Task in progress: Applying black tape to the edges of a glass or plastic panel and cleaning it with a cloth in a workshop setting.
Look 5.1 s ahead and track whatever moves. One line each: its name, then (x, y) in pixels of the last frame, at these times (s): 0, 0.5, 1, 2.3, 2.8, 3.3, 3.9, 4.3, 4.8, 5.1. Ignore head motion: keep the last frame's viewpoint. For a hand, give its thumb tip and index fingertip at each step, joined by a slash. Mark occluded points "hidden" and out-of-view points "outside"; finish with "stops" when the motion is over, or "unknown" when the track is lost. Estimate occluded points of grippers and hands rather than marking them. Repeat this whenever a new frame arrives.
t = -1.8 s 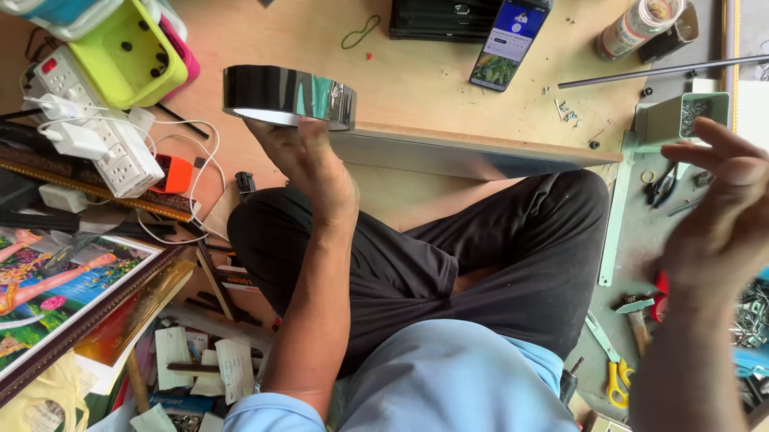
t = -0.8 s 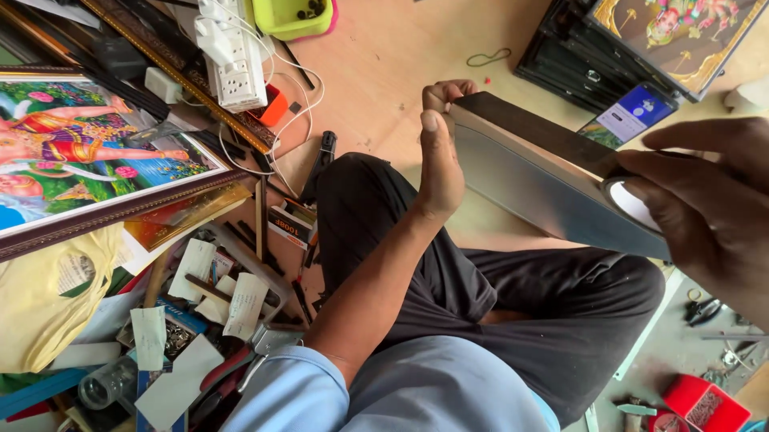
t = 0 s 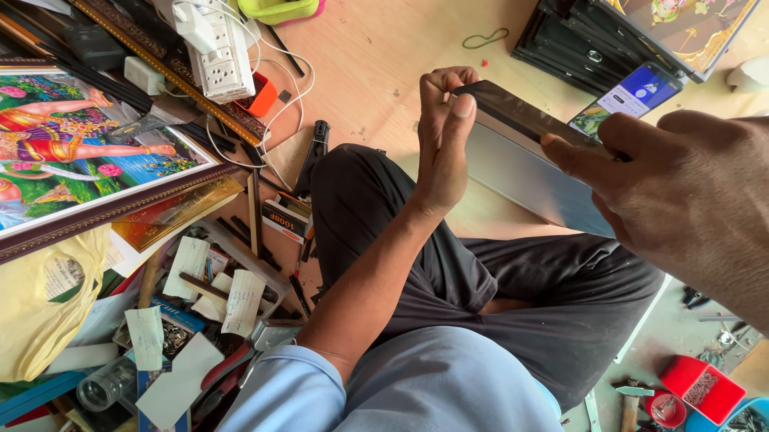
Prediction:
flat rectangular panel: (541, 174) (534, 170) (549, 180) (628, 195) (629, 195) (608, 182) (601, 191) (599, 190) (590, 184) (611, 186)
left hand: (466, 100)/(466, 93) (487, 105)/(476, 98) (523, 151)/(524, 106) (542, 167)/(559, 137) (569, 196)/(585, 143) (700, 275)/(758, 252) (721, 305)/outside (652, 253)/(669, 201) (510, 119)/(475, 69) (476, 104)/(474, 105)
right hand: (602, 181)/(558, 137) (599, 190)/(559, 144) (600, 190)/(555, 137) outside outside (748, 280)/outside (746, 284)/outside (726, 282)/(746, 278) (738, 273)/(749, 264) (740, 272)/(757, 265)

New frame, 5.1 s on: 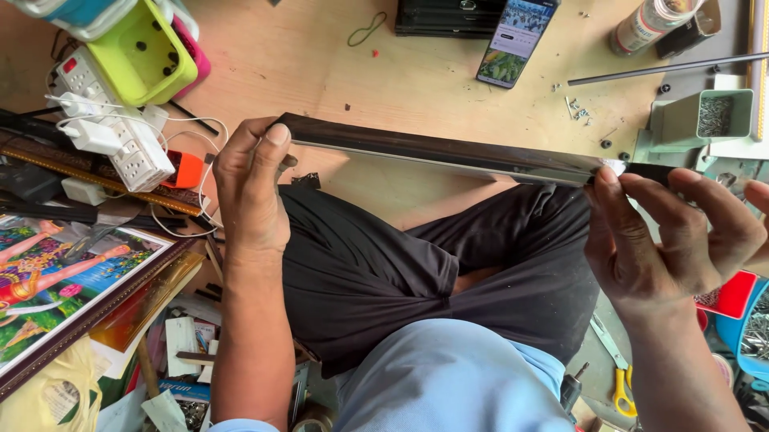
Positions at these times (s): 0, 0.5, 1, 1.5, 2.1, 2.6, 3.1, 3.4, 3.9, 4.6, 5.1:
black tape roll: (664, 178) (702, 165) (689, 149) (660, 175) (643, 184) (652, 184) (645, 182) (634, 184) (619, 183) (633, 177) (685, 149)
flat rectangular panel: (439, 154) (435, 152) (439, 152) (433, 157) (415, 152) (446, 158) (442, 158) (468, 167) (449, 161) (465, 161) (438, 161)
left hand: (278, 131)/(290, 127) (284, 109)/(283, 140) (284, 110)/(286, 130) (283, 112)/(287, 138) (285, 111)/(292, 134) (281, 109)/(294, 120) (267, 107)/(280, 59) (252, 112)/(272, 59) (250, 116)/(266, 58) (262, 103)/(312, 114) (242, 102)/(288, 107)
right hand: (596, 186)/(601, 175) (543, 172)/(550, 161) (540, 172)/(574, 162) (467, 160)/(464, 155) (432, 158)/(430, 146) (389, 150)/(385, 134) (343, 142)/(334, 131) (324, 143)/(327, 143) (300, 138)/(303, 134) (320, 130)/(299, 102) (570, 153)/(568, 132)

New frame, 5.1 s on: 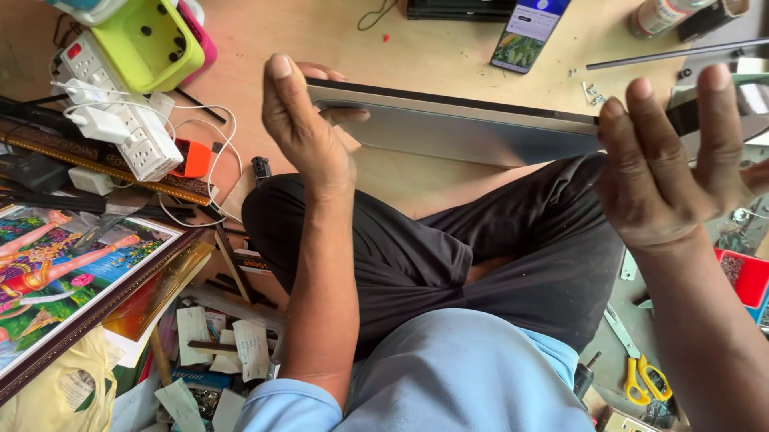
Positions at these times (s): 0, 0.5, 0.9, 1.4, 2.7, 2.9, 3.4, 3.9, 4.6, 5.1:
black tape roll: (727, 110) (706, 141) (686, 148) (311, 59) (289, 97) (270, 91) (453, 121) hidden hidden hidden
flat rectangular panel: (469, 130) (475, 140) (439, 131) (499, 161) (422, 145) (463, 153) (407, 141) (396, 145) (405, 146) (400, 140)
left hand: (274, 67)/(317, 75) (319, 74)/(301, 62) (622, 152)/(604, 121) (264, 84)/(281, 49) (299, 89)/(286, 84) (279, 89)/(278, 72) (257, 115)/(284, 86) (263, 105)/(291, 93) (275, 108)/(292, 91) (281, 102)/(297, 94)
right hand: (603, 121)/(603, 98) (640, 166)/(678, 134) (634, 158)/(647, 141) (345, 93)/(366, 67) (401, 159)/(417, 88) (269, 131)/(254, 59) (429, 119)/(419, 96) (432, 130)/(404, 116) (436, 124)/(397, 114) (456, 139)/(410, 117)

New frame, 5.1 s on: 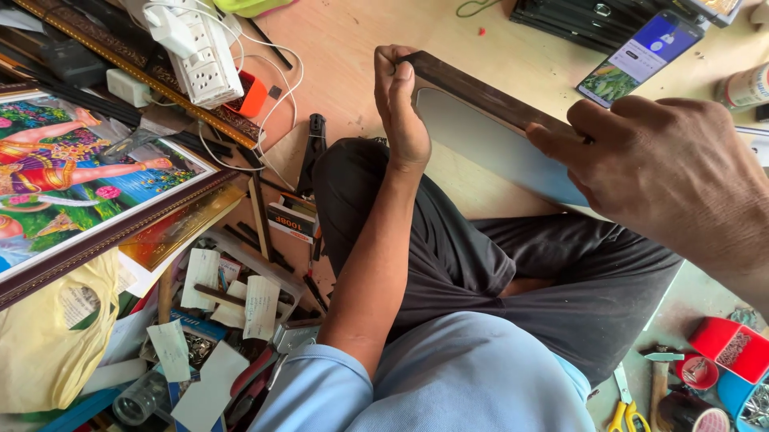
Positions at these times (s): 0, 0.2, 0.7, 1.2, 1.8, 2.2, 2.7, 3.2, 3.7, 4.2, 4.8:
flat rectangular panel: (517, 144) (517, 144) (512, 147) (514, 136) (503, 148) (507, 150) (509, 151) (506, 151) (511, 149) (521, 141) (558, 170)
left hand: (403, 67)/(417, 64) (412, 66)/(416, 67) (452, 84)/(417, 49) (407, 64)/(414, 43) (403, 81)/(391, 54) (396, 72)/(397, 55) (380, 65)/(382, 61) (429, 70)/(397, 62) (330, 48)/(338, 78) (428, 113)/(414, 53) (443, 122)/(446, 77)
right hand: (583, 161)/(540, 125) (579, 167)/(543, 126) (579, 171)/(537, 123) (569, 163)/(554, 125) (566, 162)/(532, 118) (572, 158)/(543, 131) (575, 161)/(547, 138) (575, 172)/(546, 136) (574, 169)/(549, 135) (567, 167)/(558, 141) (692, 189)/(701, 169)

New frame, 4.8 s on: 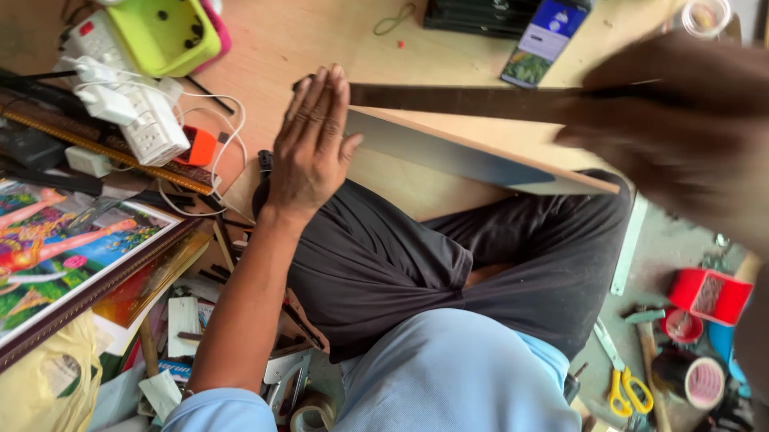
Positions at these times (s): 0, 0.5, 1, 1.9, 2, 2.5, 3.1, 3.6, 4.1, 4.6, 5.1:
black tape roll: (625, 102) (683, 196) (668, 200) (679, 194) (680, 196) (667, 204) (661, 196) (660, 198) (615, 172) (645, 183) (673, 194)
flat rectangular panel: (457, 150) (485, 150) (481, 152) (487, 148) (497, 154) (476, 148) (469, 147) (468, 147) (456, 138) (458, 146) (455, 150)
left hand: (359, 127)/(341, 87) (365, 134)/(356, 90) (370, 136)/(376, 101) (450, 168)/(452, 114) (487, 180)/(495, 130) (600, 221)/(638, 187) (526, 196)/(522, 143) (291, 84)/(273, 65) (306, 73)/(301, 95) stops
right hand: (561, 142)/(558, 123) (634, 195)/(644, 180) (627, 199)/(637, 183) (629, 189)/(646, 189) (629, 192)/(645, 188) (615, 198)/(660, 180) (619, 194)/(622, 195) (620, 195)/(624, 195) (584, 187)/(586, 173) (575, 184)/(591, 188) (541, 171)/(543, 167)

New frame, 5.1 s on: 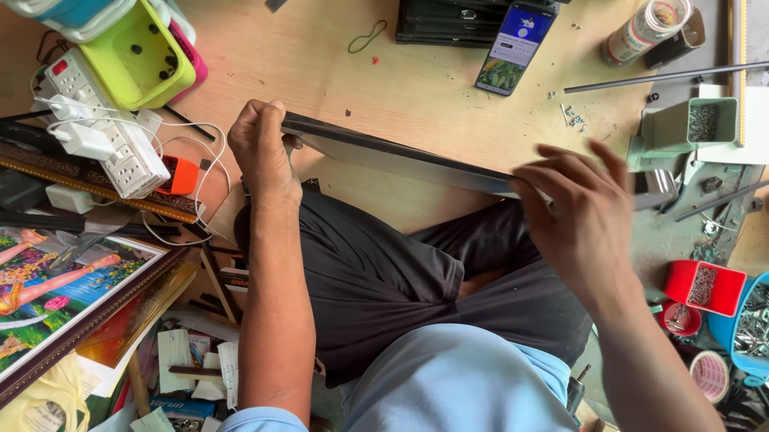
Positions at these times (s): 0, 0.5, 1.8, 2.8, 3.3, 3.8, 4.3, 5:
black tape roll: (649, 188) (627, 186) (568, 187) (595, 167) (631, 168) (642, 184) (628, 185) (291, 124)
flat rectangular panel: (433, 166) (426, 162) (373, 166) (432, 160) (424, 155) (438, 167) (411, 167) (488, 186)
left hand: (276, 103)/(278, 127) (276, 101)/(279, 125) (259, 98)/(278, 89) (254, 94)/(286, 109) (252, 92)/(285, 104) (264, 96)/(263, 106) (567, 185)/(554, 164) (268, 152)/(270, 100)
right hand: (517, 179)/(520, 174) (483, 170)/(478, 160) (337, 136)/(323, 121) (291, 123)/(296, 106) (486, 151)/(482, 134) (580, 191)/(587, 174) (627, 191)/(629, 182) (334, 153)/(348, 113)

